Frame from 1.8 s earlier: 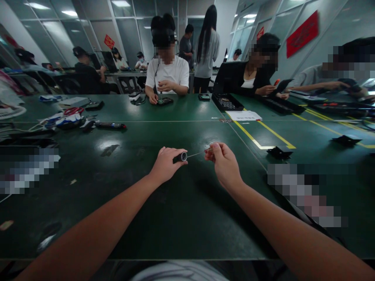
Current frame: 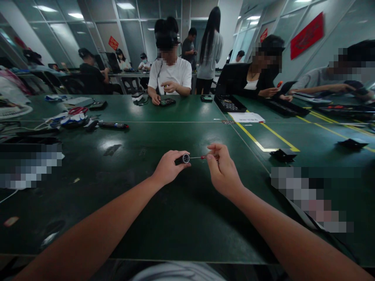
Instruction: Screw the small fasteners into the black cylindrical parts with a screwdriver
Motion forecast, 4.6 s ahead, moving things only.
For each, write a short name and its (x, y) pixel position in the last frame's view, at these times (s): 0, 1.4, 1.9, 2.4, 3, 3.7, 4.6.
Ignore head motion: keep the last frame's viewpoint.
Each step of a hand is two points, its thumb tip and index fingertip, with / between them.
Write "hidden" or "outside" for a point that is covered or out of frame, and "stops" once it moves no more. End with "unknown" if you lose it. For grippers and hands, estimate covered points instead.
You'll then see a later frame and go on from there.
right hand: (209, 155)/(207, 149) (214, 149)/(207, 153) (210, 152)/(204, 154) (208, 155)/(202, 152) (210, 155)/(207, 149) (216, 145)/(210, 150) (213, 148)/(208, 149)

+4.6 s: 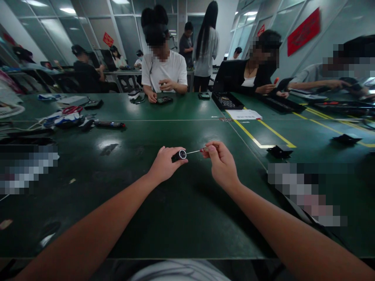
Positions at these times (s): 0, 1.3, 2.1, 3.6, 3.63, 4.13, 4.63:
black cylindrical part with silver rim: (179, 156) (181, 158) (180, 159) (180, 159) (181, 159) (175, 153) (181, 165)
left hand: (188, 160)/(186, 151) (187, 162)/(187, 152) (185, 163)/(186, 153) (187, 164)/(187, 154) (187, 164)/(186, 154) (183, 155)/(181, 148) (194, 170)/(191, 166)

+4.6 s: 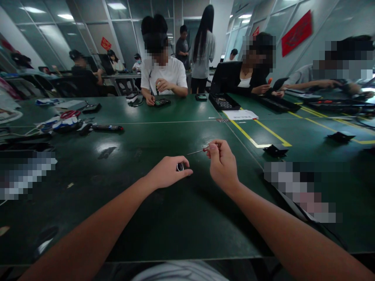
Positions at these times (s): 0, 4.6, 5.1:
small red-handled screwdriver: (204, 149) (197, 156) (197, 156)
right hand: (213, 145)/(209, 147) (203, 149)/(199, 152) (202, 149)/(199, 153)

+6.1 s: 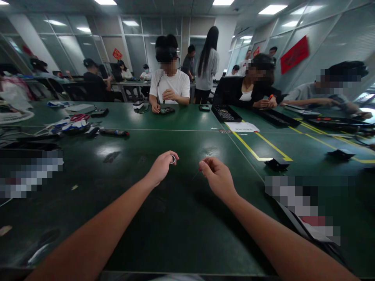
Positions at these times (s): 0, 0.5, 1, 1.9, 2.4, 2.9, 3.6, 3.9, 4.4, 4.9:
black cylindrical part with silver rim: (172, 160) (175, 166) (177, 165) (178, 167) (180, 168) (180, 170) (181, 170) (181, 169) stops
left hand: (171, 158)/(177, 159) (177, 169)/(180, 165) (182, 169)/(184, 160) (183, 171)/(185, 163) (184, 172)/(186, 165) (184, 173)/(187, 166) (185, 174)/(187, 166) (185, 173)/(188, 166) (185, 172)/(187, 164) (185, 170)/(186, 162)
right hand: (200, 162)/(199, 165) (202, 161)/(201, 159) (203, 160)/(202, 159) (202, 165)/(196, 161) (204, 163)/(199, 156) (205, 163)/(202, 162) (208, 158)/(203, 162) (209, 156)/(206, 157) (213, 152)/(209, 157) (209, 156)/(206, 158)

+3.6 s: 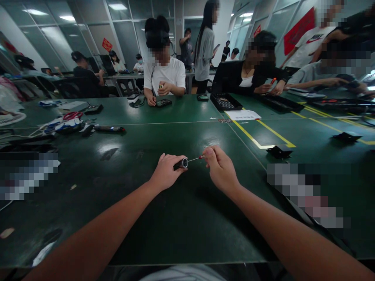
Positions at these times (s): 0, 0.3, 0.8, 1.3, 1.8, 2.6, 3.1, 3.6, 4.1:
right hand: (207, 150)/(203, 155) (209, 148)/(205, 150) (213, 144)/(210, 149) (209, 148)/(206, 150) (210, 148)/(204, 154) (206, 153)/(201, 154) (204, 153)/(202, 156) (207, 148)/(204, 151) (210, 145)/(208, 150)

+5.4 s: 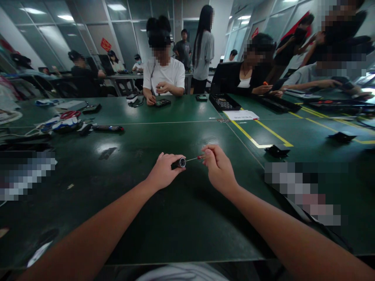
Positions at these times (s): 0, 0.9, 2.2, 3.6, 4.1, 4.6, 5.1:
small red-handled screwdriver: (200, 157) (204, 155) (195, 166) (200, 159) (203, 155) (201, 154) (200, 158)
right hand: (207, 150)/(201, 152) (213, 142)/(210, 150) (192, 171)/(187, 167) (206, 149)/(202, 151) (209, 144)/(207, 152) (206, 145)/(203, 151) (206, 148)/(200, 153)

